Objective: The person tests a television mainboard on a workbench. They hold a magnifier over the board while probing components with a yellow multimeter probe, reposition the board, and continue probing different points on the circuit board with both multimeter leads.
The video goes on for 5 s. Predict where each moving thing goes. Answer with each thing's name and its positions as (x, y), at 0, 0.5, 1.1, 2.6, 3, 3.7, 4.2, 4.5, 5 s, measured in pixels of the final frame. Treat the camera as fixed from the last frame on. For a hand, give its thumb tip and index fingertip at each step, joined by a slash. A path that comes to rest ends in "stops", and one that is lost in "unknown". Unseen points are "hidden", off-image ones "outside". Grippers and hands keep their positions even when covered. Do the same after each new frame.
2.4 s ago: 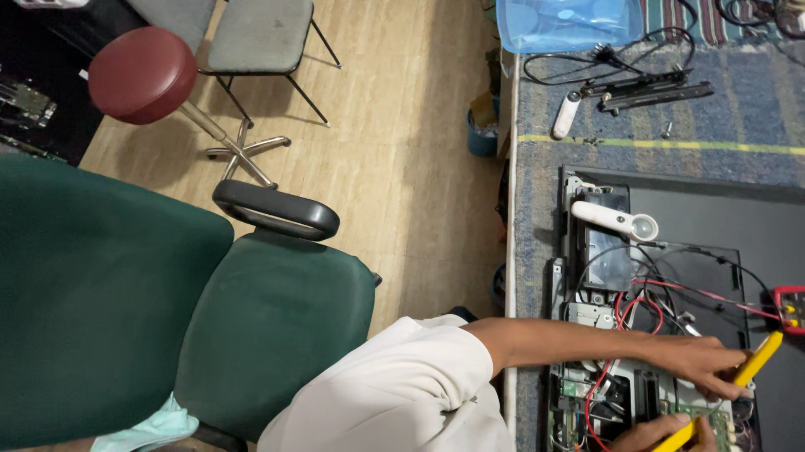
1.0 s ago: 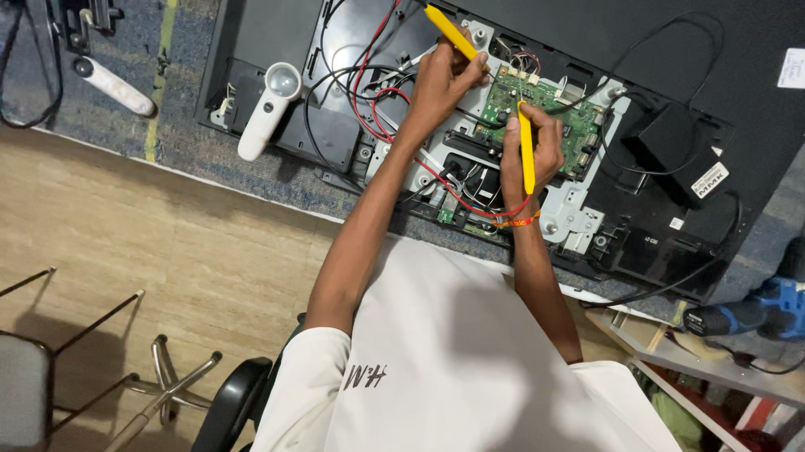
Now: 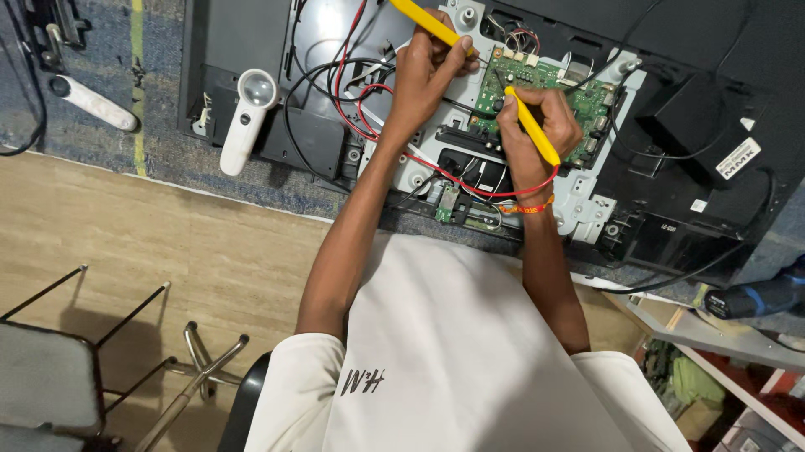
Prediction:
yellow multimeter probe with black lead: (433, 24) (434, 37) (442, 35) (440, 46) stops
yellow multimeter probe with red lead: (533, 127) (531, 134) (592, 87) (577, 64) (577, 64) (576, 64) (577, 62) (584, 74) (583, 80)
left hand: (464, 40)/(455, 26) (461, 50)/(454, 44) (454, 38)/(451, 33) (462, 54)/(452, 53) (462, 55)/(450, 55) (464, 54)/(451, 52) stops
right hand: (510, 97)/(519, 94) (509, 103)/(519, 99) (552, 70)/(548, 64) (531, 57)/(525, 65) (530, 56)/(526, 62) (529, 56)/(526, 62) (531, 56)/(525, 60) (539, 60)/(533, 64) (541, 66)/(535, 70)

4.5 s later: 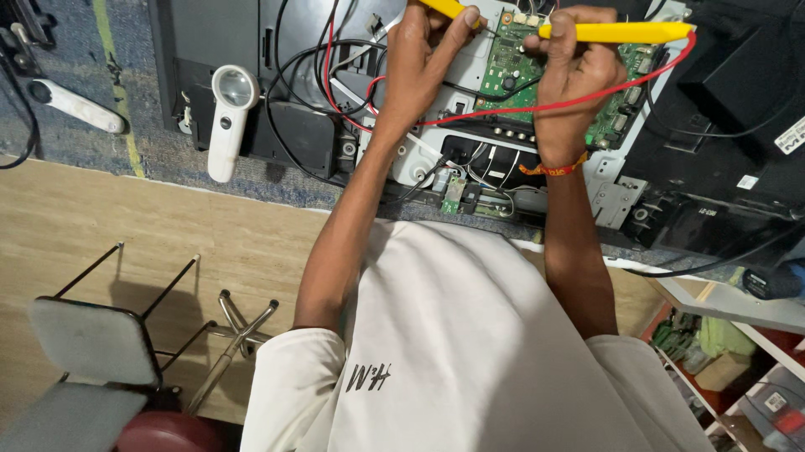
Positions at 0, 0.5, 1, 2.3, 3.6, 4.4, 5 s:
yellow multimeter probe with black lead: (444, 5) (446, 6) (452, 15) (476, 27) stops
yellow multimeter probe with red lead: (616, 31) (615, 39) (563, 108) (553, 114) (560, 117) (568, 117) (561, 115)
left hand: (470, 15)/(458, 12) (470, 16)/(460, 9) (469, 18)/(461, 13) (467, 20)/(464, 27) (468, 23)/(459, 32) (467, 21)/(462, 31) (466, 22)/(457, 36)
right hand: (560, 17)/(553, 21) (563, 25)/(555, 28) (528, 75)/(540, 68) (521, 76)/(534, 73) (526, 78)/(537, 81) stops

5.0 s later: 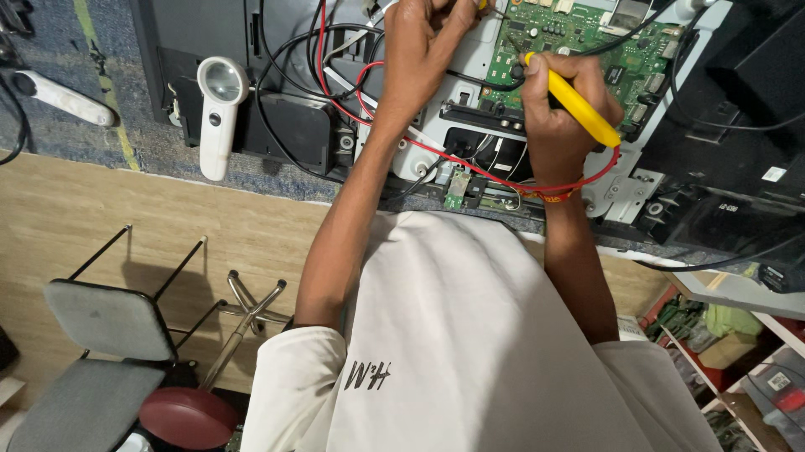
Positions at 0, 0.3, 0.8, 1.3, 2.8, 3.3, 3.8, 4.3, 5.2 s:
right hand: (537, 59)/(548, 63) (544, 60)/(551, 66) (540, 57)/(548, 63) (545, 56)/(553, 65) (548, 56)/(555, 67) (550, 56)/(557, 67) (557, 56)/(562, 68) (552, 56)/(559, 65) (548, 59)/(557, 68)

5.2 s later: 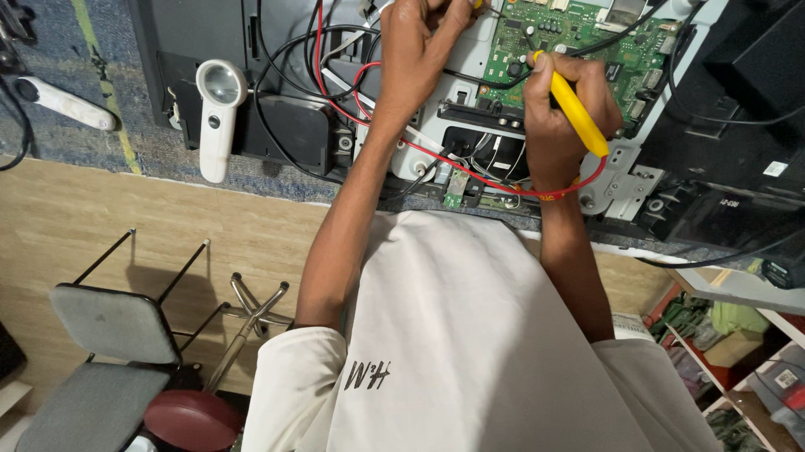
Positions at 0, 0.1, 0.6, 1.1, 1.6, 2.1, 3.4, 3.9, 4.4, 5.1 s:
yellow multimeter probe with black lead: (477, 4) (476, 3) (476, 2) (475, 1) (477, 2) (478, 3) (477, 1) (476, 1) outside outside
yellow multimeter probe with red lead: (572, 104) (573, 105) (573, 105) (571, 102) (569, 105) (554, 112) (557, 114) (567, 114) (622, 71) (651, 30)
left hand: outside/(457, 11) outside/(459, 10) outside/(462, 4) outside/(458, 4) outside/(458, 7) outside/(458, 10) outside/(458, 9) outside/(466, 3) outside (468, 1)/outside
right hand: (545, 58)/(553, 66) (544, 58)/(552, 67) (544, 59)/(552, 70) (542, 55)/(552, 64) (540, 57)/(550, 65) (530, 61)/(540, 68) (532, 66)/(542, 72) (542, 68)/(549, 72) (572, 35)/(580, 18) (580, 12)/(579, 24)

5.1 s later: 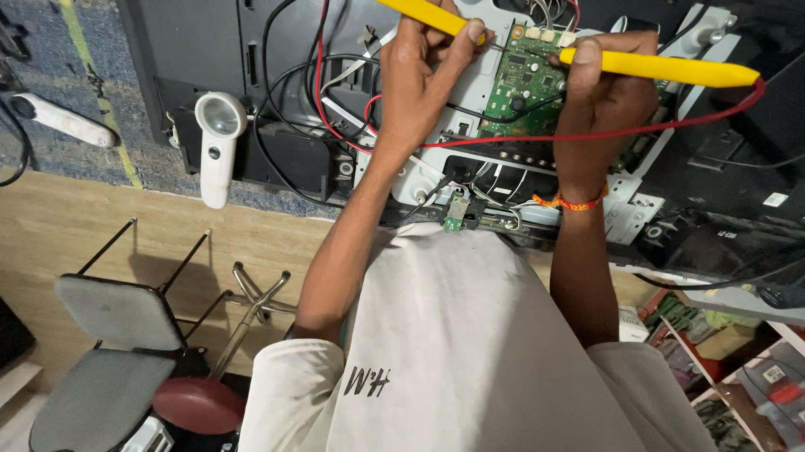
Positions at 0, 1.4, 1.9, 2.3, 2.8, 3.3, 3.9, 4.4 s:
right hand: (588, 46)/(586, 54) (572, 42)/(574, 56) (573, 40)/(574, 53) stops

